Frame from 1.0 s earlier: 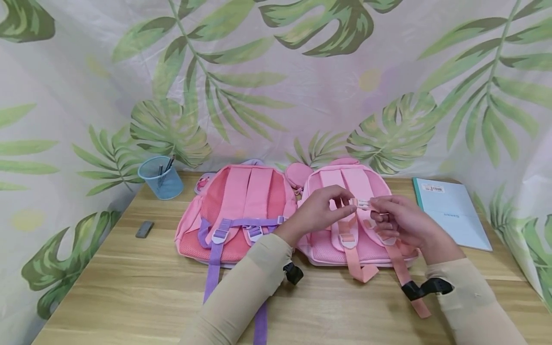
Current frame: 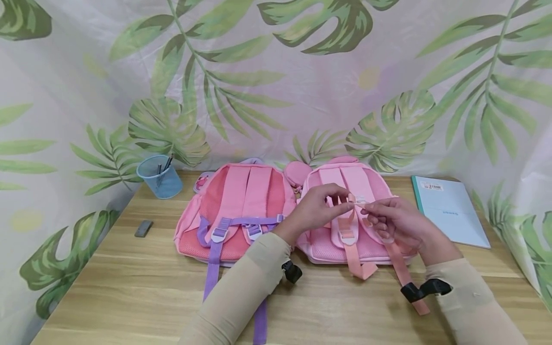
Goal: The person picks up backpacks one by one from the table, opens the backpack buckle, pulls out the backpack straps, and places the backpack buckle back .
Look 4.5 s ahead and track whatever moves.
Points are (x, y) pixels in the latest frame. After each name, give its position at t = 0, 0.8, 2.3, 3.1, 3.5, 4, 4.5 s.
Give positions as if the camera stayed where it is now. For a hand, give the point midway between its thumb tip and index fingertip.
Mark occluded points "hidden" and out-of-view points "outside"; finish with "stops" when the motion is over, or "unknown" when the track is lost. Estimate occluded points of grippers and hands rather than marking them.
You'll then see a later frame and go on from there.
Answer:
peach backpack chest strap with buckle: (359, 204) (357, 203) (361, 197) stops
left hand: (341, 202) (341, 204) (339, 224) (346, 197) stops
right hand: (353, 209) (351, 204) (358, 197) (355, 196) (355, 200) (352, 198) (351, 199)

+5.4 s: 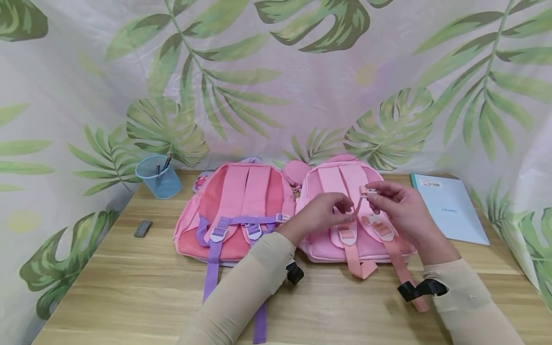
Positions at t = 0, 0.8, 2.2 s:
peach backpack chest strap with buckle: (364, 193) (366, 193) (400, 217)
right hand: (354, 192) (361, 188) (398, 215)

